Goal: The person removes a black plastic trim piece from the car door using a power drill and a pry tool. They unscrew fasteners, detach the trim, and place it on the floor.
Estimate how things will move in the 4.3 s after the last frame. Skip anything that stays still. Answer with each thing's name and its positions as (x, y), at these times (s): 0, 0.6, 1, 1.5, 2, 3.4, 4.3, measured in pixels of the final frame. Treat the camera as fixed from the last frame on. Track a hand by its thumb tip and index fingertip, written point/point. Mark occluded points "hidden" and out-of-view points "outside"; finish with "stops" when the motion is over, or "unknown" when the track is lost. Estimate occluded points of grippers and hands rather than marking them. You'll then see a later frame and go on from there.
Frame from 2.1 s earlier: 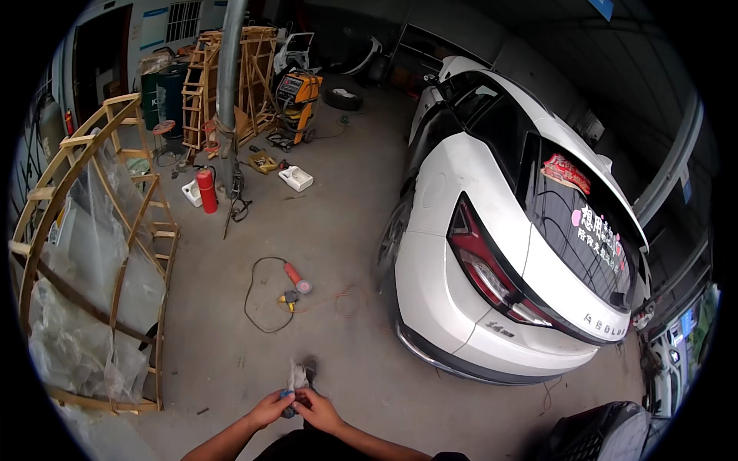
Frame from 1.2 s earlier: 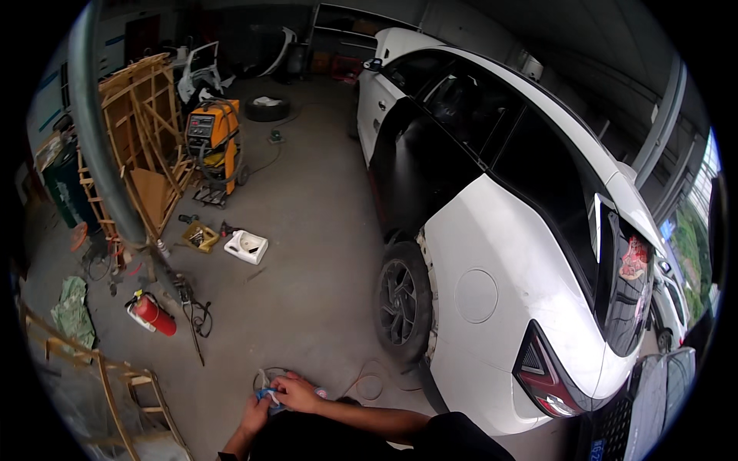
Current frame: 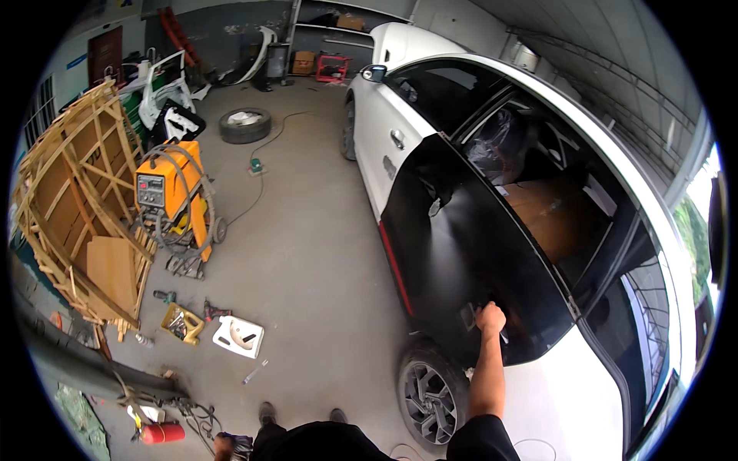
white work gloves with blue cuffs: (239, 446) (224, 396) (255, 358) (298, 270) (258, 235) (359, 278) (349, 271)
black rear car door: (467, 248) (387, 255) (365, 237) (355, 213) (344, 194) (320, 207) (320, 207)
left hand: (228, 441)/(227, 442) (217, 384)/(221, 382) (240, 348)/(250, 343) (257, 273)/(255, 264) (234, 221)/(238, 214) (355, 274)/(356, 276) (362, 282)/(363, 269)
right hand: (480, 308)/(489, 311) (275, 335)/(287, 319) (307, 302)/(314, 314) (246, 247)/(257, 232) (310, 309)/(315, 297) (356, 277)/(356, 285) (357, 282)/(362, 287)

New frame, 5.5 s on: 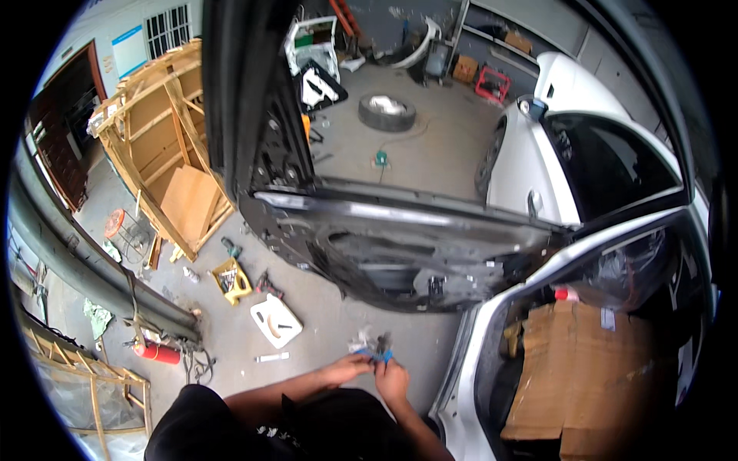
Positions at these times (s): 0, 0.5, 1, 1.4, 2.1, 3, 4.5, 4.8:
white work gloves with blue cuffs: (371, 348) (361, 367) (271, 372) (208, 364) (223, 306) (209, 303) hidden hidden
black and red cordless drill: (268, 286) (268, 286) (268, 286) (268, 286) (268, 286) (268, 286) (249, 307) (246, 343)
left hand: (372, 366)/(376, 357) (335, 381)/(342, 381) (283, 382)/(288, 383) (218, 373)/(217, 379) (223, 325)/(224, 332) (201, 307)/(202, 308) (223, 319)/(223, 317) (235, 306)/(236, 306)
right hand: (378, 362)/(384, 366) (366, 369)/(364, 377) (279, 395)/(277, 389) (228, 387)/(224, 374) (215, 304)/(211, 303) (213, 308)/(218, 309) (241, 317)/(252, 316) (235, 353)/(248, 351)

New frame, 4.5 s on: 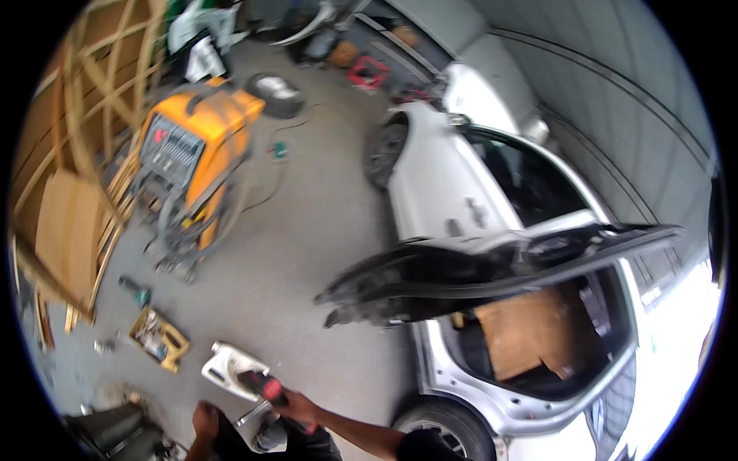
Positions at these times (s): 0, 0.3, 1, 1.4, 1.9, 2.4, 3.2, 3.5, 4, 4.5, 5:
black and red cordless drill: (271, 392) (397, 439) (554, 378) (574, 370) (571, 359) (509, 368) (529, 354) (514, 356) (519, 353) (510, 355) (512, 360)
left hand: (211, 412)/(207, 409) (259, 402)/(259, 400) unknown
right hand: (271, 409)/(273, 399) (382, 455)/(384, 443) (516, 399)/(526, 373) (543, 382)/(541, 357) (540, 375)/(536, 353) (492, 367)/(474, 367) (507, 363)/(501, 340) (491, 366)/(486, 344) (498, 364)/(491, 341) (489, 370)/(489, 347) (497, 370)/(489, 348)

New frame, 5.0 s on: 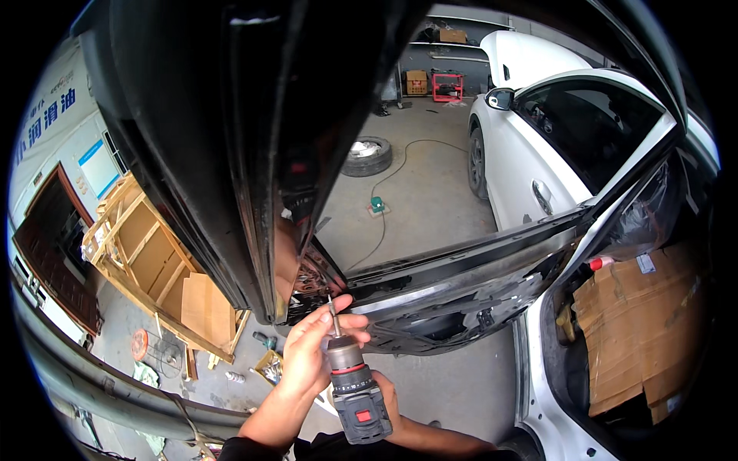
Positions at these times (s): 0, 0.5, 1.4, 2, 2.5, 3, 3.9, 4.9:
black and red cordless drill: (357, 401) (353, 418) (332, 402) (331, 404) (323, 404) (326, 404) (355, 424) (353, 410)
left hand: (324, 311)/(345, 298) (317, 312)/(332, 318) (297, 316)/(316, 308) (298, 319)/(314, 314) (294, 316)/(311, 310) (292, 314)/(311, 309) (303, 321)/(319, 326) (298, 293)/(329, 282)
right hand: (340, 403)/(349, 380) (347, 419)/(356, 387) (321, 417)/(337, 375) (322, 407)/(336, 380) (315, 416)/(330, 376) (313, 418)/(328, 379) (344, 419)/(351, 396) (337, 413)/(352, 376)

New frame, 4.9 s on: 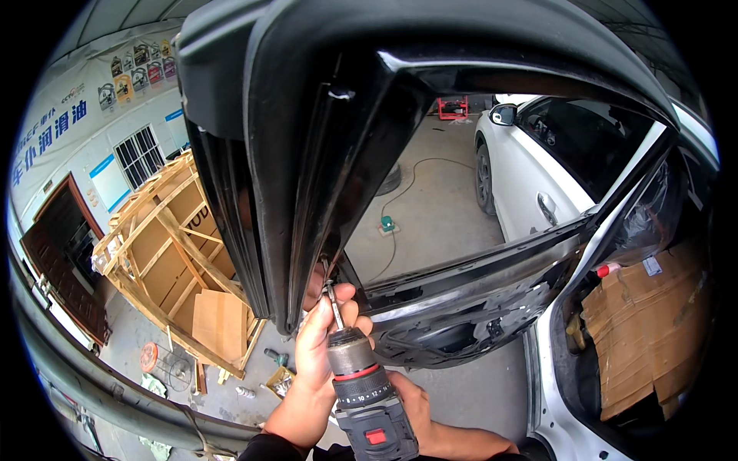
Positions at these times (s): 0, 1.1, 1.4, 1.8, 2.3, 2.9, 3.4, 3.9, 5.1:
black and red cordless drill: (369, 409) (367, 417) (371, 420) (391, 431) (324, 453) (327, 454) (321, 455) (310, 456) (319, 449)
black triangular plastic trim piece: (345, 274) (345, 274) (345, 274) (345, 274) (345, 274) (335, 272) (333, 270) (349, 225) (433, 414)
left hand: (321, 297)/(349, 287) (315, 292)/(349, 280) (313, 291)/(337, 291) (348, 355)/(361, 359) (422, 408)/(419, 420) (425, 415)/(421, 422) (416, 411)/(417, 418) (402, 408)/(398, 419) (428, 415)/(438, 418)
right hand: (354, 412)/(369, 377) (350, 422)/(374, 380) (357, 429)/(380, 388) (388, 440)/(401, 405) outside/(346, 440) (355, 288)/(338, 268) (353, 276)/(348, 265) (371, 243)/(367, 232) (463, 408)/(446, 408)

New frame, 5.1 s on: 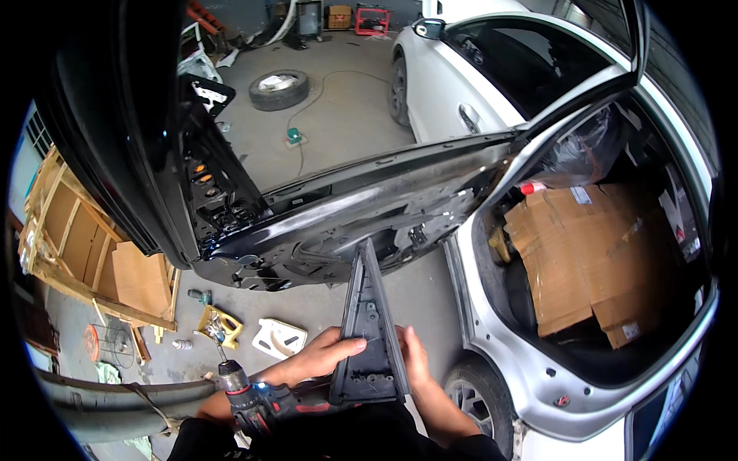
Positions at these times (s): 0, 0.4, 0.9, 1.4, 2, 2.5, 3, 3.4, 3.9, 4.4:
black and red cordless drill: (259, 403) (268, 438) outside outside outside outside outside outside outside outside
black triangular plastic trim piece: (369, 340) (387, 388) (453, 451) (508, 453) (499, 459) outside outside outside outside outside
left hand: (364, 342)/(375, 343) (384, 390)/(385, 387) (439, 441)/(451, 412) (464, 446)/(489, 418) outside/(475, 422) outside/(475, 426) outside/(474, 429) outside/(475, 429) (441, 439)/(452, 422) (448, 444)/(457, 419)
right hand: (400, 328)/(381, 330) (364, 369)/(344, 368) (464, 412)/(454, 404) (504, 437)/(494, 433) (486, 432)/(486, 426) (481, 443)/(488, 438) (476, 441)/(483, 433) (478, 438)/(482, 436) (478, 438)/(474, 441) (486, 436)/(469, 445)

